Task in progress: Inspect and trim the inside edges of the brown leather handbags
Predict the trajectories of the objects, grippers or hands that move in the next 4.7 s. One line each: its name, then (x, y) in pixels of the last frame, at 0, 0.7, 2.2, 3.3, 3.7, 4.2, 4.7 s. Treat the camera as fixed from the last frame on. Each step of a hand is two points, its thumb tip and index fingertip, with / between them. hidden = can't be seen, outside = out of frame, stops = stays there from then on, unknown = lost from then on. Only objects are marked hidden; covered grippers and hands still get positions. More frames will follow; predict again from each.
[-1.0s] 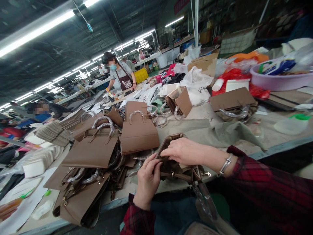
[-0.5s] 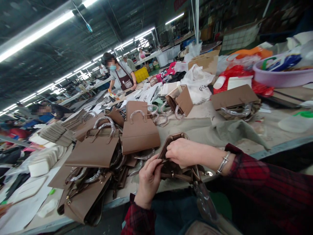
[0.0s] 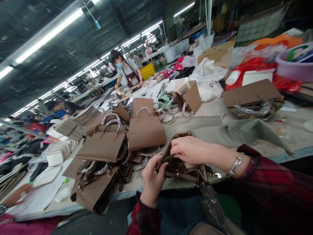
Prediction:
left hand: (165, 163)/(163, 157) (167, 165)/(168, 164) (165, 163)/(165, 162) (166, 160)/(166, 158) (166, 160)/(167, 162) stops
right hand: (176, 155)/(176, 158) (173, 159)/(174, 161) (170, 153)/(175, 154) (170, 150)/(176, 150) (177, 143)/(180, 144) (176, 142)/(177, 138) (175, 141)/(176, 140)

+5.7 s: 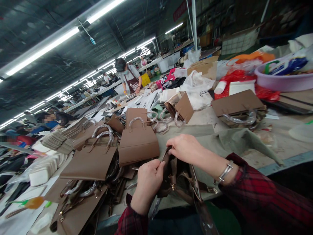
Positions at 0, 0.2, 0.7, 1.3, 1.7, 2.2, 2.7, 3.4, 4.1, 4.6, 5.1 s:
brown leather handbag: (177, 176) (177, 176) (178, 176) (178, 178) (179, 172) (178, 179) (178, 189) (179, 185) (186, 186) (185, 185) (184, 185)
left hand: (162, 163)/(160, 174) (162, 162)/(162, 168) (167, 157)/(169, 154) (166, 153)/(167, 153) (167, 154)/(167, 157) unknown
right hand: (171, 149)/(169, 149) (170, 149)/(169, 149) (170, 149)/(171, 149) (176, 153)/(168, 141) unknown

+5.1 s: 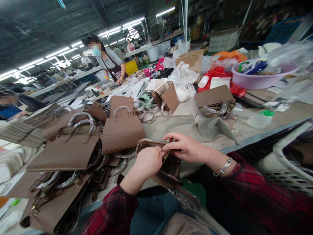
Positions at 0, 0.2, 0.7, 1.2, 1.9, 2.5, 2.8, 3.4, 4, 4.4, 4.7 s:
left hand: (162, 152)/(160, 158) (162, 151)/(160, 157) (169, 160)/(165, 152) (164, 155)/(165, 156) (160, 148)/(161, 151) (160, 146)/(160, 149) (160, 146)/(160, 150) (160, 145)/(160, 149) (156, 145)/(156, 148) (155, 145)/(154, 148) (151, 145)/(150, 148)
right hand: (176, 151)/(162, 150) (175, 152)/(164, 152) (173, 151)/(168, 153) (171, 153)/(168, 153) (168, 150)/(165, 144) (168, 149)/(166, 149) (165, 148)/(166, 150) (164, 150)/(166, 149) (163, 149)/(169, 151) (160, 146)/(166, 150) (160, 147)/(168, 151)

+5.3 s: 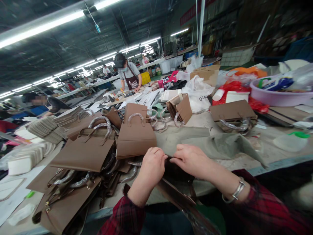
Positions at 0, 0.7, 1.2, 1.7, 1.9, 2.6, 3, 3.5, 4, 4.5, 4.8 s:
brown leather handbag: (176, 181) (183, 182) (183, 179) (184, 182) stops
left hand: (165, 156)/(166, 159) (170, 158)/(170, 162) (169, 155)/(170, 160) (169, 155)/(170, 160) (169, 158)/(172, 157) (168, 161)/(174, 155) (172, 159)/(174, 160) (163, 162)/(165, 148) (164, 157)/(171, 154) (165, 156)/(166, 158) (166, 156)/(167, 156)
right hand: (172, 159)/(179, 162) (186, 162)/(192, 169) (179, 162)/(185, 163) (178, 157)/(184, 162) (174, 157)/(179, 158) (179, 155)/(182, 158) (178, 154)/(181, 157) (175, 154)/(178, 157) (177, 154)/(176, 156) (177, 154)/(175, 156) (176, 155)/(176, 158)

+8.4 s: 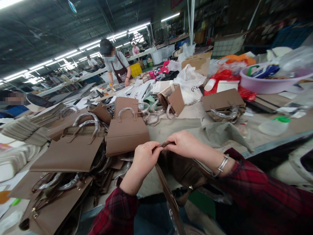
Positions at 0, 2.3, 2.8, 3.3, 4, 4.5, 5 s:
brown leather handbag: (180, 171) hidden hidden (167, 174) (167, 164) (162, 151) (163, 158)

